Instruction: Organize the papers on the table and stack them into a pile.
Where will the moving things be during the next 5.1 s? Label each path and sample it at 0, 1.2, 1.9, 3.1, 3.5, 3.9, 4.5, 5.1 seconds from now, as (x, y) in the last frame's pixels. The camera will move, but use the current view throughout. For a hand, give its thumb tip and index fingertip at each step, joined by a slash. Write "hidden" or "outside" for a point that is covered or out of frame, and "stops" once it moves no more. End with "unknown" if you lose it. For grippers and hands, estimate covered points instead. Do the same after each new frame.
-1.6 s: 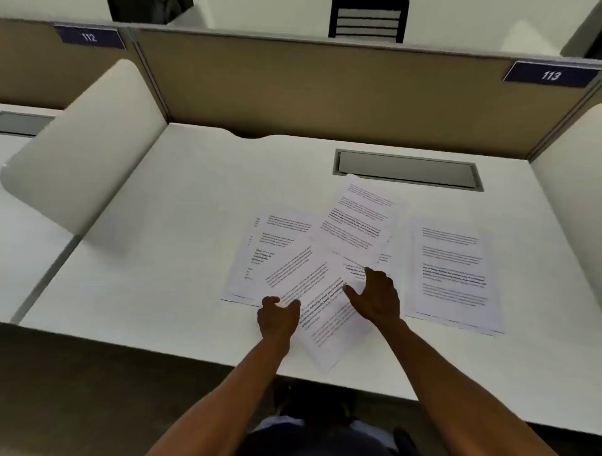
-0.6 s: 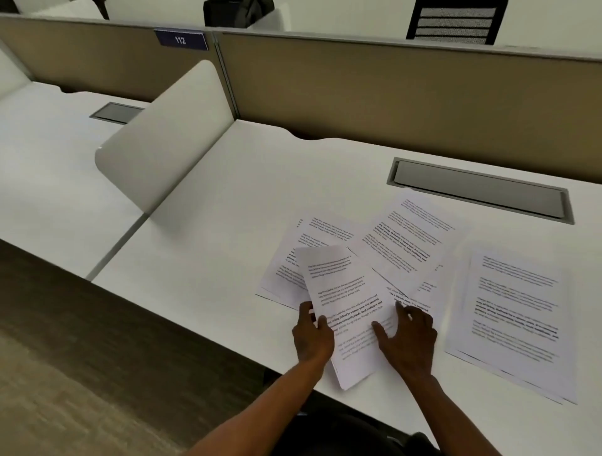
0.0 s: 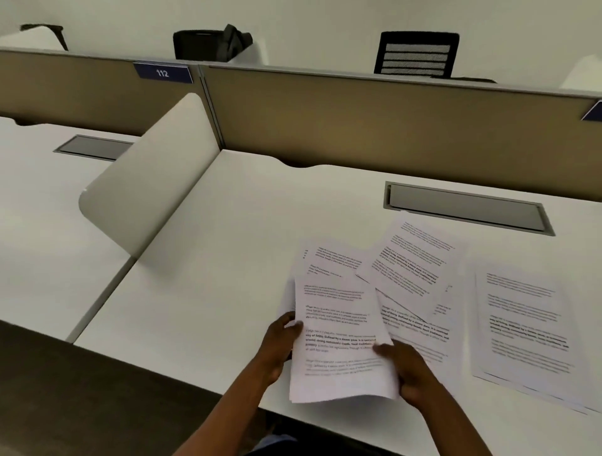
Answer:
printed paper sheet: (340, 337) (351, 328) (337, 325) (304, 303) stops
printed paper sheet: (412, 262) (412, 262) (412, 262) (412, 262) (415, 261) (419, 257) (425, 249) (358, 284)
small pile of printed papers: (322, 261) (314, 277) (305, 278) hidden hidden hidden hidden hidden
left hand: (301, 321)/(306, 315) (304, 311)/(283, 301) (290, 308)/(288, 307) (380, 292)/(371, 269) (391, 278)/(371, 256) (402, 265)/(369, 257) (396, 259)/(392, 246) (328, 298)/(320, 288)
right hand: (371, 354)/(368, 345) (376, 345)/(390, 333) (366, 340)/(376, 324) (406, 305)/(423, 292) (407, 307)/(423, 292) (407, 307)/(423, 293) (413, 306)/(437, 281) (389, 303)/(396, 286)

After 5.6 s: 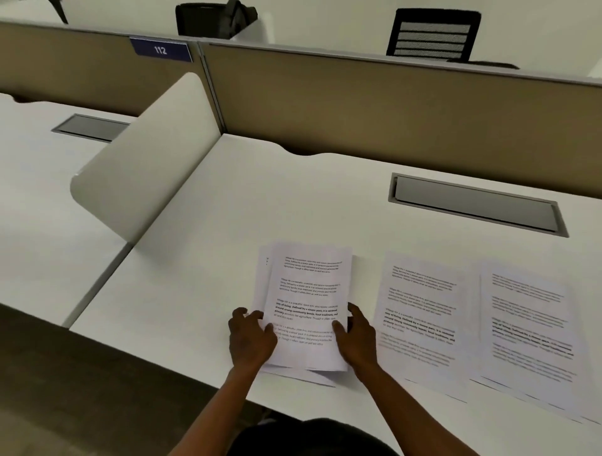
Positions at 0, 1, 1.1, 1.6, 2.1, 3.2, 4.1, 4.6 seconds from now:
printed paper sheet: (421, 320) (421, 320) (436, 319) (441, 321) (430, 319) (304, 308) stops
stack of printed papers: (531, 333) (531, 333) (531, 333) (531, 333) (531, 333) (531, 333) (531, 333) (492, 333)
left hand: (272, 324)/(261, 314) (398, 358)/(395, 314) (397, 368)/(397, 320) (419, 330)/(388, 298) (411, 323)/(398, 299) (277, 314)/(256, 293) (373, 334)/(365, 302) (463, 359)/(435, 337)
right hand: (336, 323)/(344, 303) (415, 335)/(453, 325) (413, 340)/(453, 328) (415, 341)/(448, 330) (424, 338)/(442, 329) (332, 316)/(343, 307) (439, 337)/(472, 327) (452, 356)/(475, 340)

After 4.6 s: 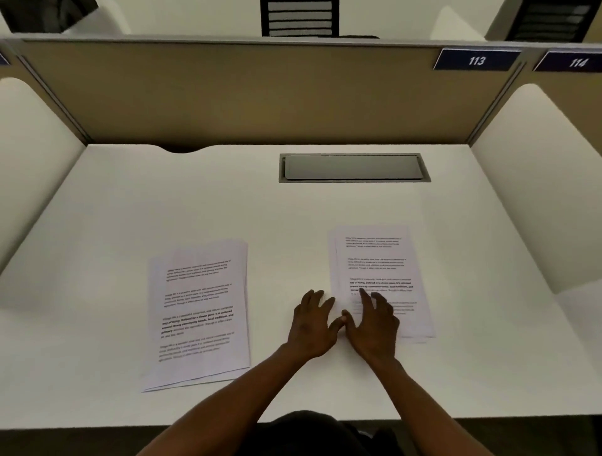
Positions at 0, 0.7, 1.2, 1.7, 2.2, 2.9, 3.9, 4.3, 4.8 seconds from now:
stack of printed papers: (381, 280) (376, 277) (375, 279) (369, 289) (369, 292) (323, 291) (203, 309) stops
left hand: (346, 312)/(331, 299) (366, 304)/(337, 288) (353, 295)/(343, 280) (346, 320)/(332, 297) (348, 300)/(325, 282) (301, 307)/(295, 281) (162, 333)/(140, 320) (172, 319)/(137, 314) (162, 309)/(144, 317)
right hand: (346, 311)/(364, 291) (383, 302)/(412, 289) (376, 319)/(404, 298) (383, 316)/(415, 300) (380, 330)/(405, 306) (351, 310)/(347, 300) (221, 311)/(241, 298) (212, 307)/(241, 295) (214, 308)/(239, 295)

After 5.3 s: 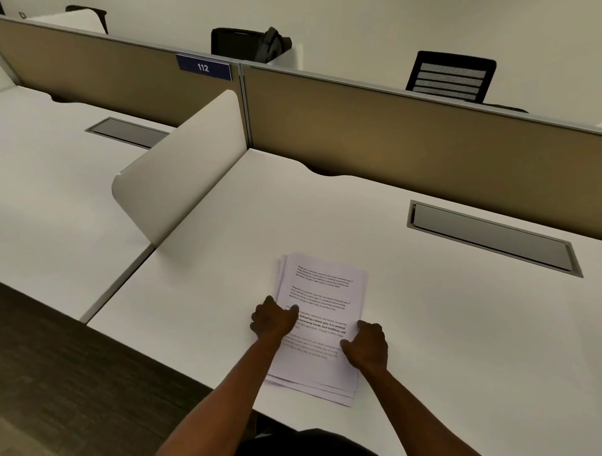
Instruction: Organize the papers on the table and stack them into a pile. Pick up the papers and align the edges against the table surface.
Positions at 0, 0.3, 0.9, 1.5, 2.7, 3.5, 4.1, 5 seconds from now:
stack of printed papers: (319, 324) (318, 323) (319, 315) (342, 298) (377, 275) (381, 280) (390, 283) (394, 289)
left hand: (298, 305)/(271, 301) (294, 304)/(281, 300) (300, 296)/(298, 281) (321, 283)/(321, 263) (336, 269)/(337, 254) (340, 271)/(342, 261) (347, 273)/(353, 267) (345, 253)/(318, 222)
right hand: (342, 339)/(360, 323) (340, 340)/(358, 324) (358, 305)/(371, 305) (369, 302)/(354, 301) (424, 283)/(425, 268) (413, 297)/(421, 282) (422, 301)/(430, 286) (439, 293)/(435, 287)

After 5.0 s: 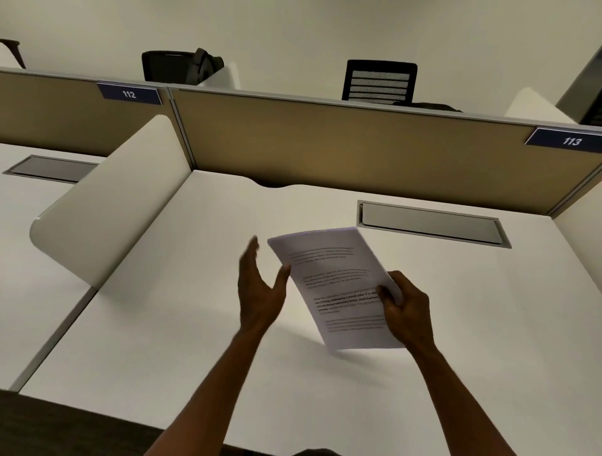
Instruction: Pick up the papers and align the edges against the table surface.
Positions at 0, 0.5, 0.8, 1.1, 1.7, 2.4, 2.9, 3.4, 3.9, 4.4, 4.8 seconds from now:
stack of printed papers: (340, 291) (341, 295) (336, 300) (333, 299) (330, 313) (333, 314) (373, 291) (347, 281) (339, 286) (332, 301) (333, 302)
left hand: (288, 265)/(258, 239) (296, 266)/(303, 267) (278, 277)/(284, 275) (275, 284)/(281, 280) (268, 305)/(272, 300) (265, 306)/(271, 300) (301, 277)/(290, 236) (294, 270)/(305, 261) (291, 281)/(292, 269) (287, 297)/(292, 289) (288, 300)/(294, 291)
right hand: (381, 288)/(376, 283) (378, 290)/(379, 278) (392, 313)/(386, 291) (386, 298)/(389, 283) (382, 318)/(387, 310) (387, 310)/(388, 305) (399, 261)/(390, 254) (404, 268)/(401, 231) (371, 286)/(371, 274) (361, 305)/(361, 300) (361, 308)/(361, 303)

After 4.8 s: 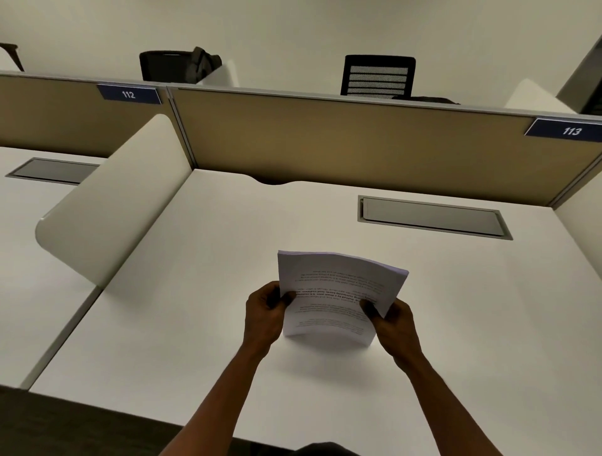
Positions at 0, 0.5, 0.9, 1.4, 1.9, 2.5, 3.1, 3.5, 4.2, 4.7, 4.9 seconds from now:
stack of printed papers: (336, 295) (347, 289) (348, 301) (332, 296) (330, 296) (329, 298) (330, 294) (362, 291) (335, 292) (329, 302) (326, 300)
left hand: (292, 294)/(297, 285) (293, 251)/(250, 205) (304, 266)/(305, 269) (282, 268)/(283, 267) (280, 287)/(280, 287) (280, 291)/(281, 287) (280, 289)/(281, 283) (278, 268)/(261, 240) (295, 271)/(302, 268) (298, 281)/(300, 278) (289, 272)/(296, 277)
right hand: (364, 301)/(364, 295) (372, 273)/(367, 273) (354, 276)/(349, 270) (390, 306)/(387, 283) (379, 304)/(382, 299) (381, 305)/(382, 300) (384, 293)/(382, 284) (393, 260)/(387, 257) (435, 217)/(397, 222) (372, 284)/(363, 280) (365, 275)/(355, 277)

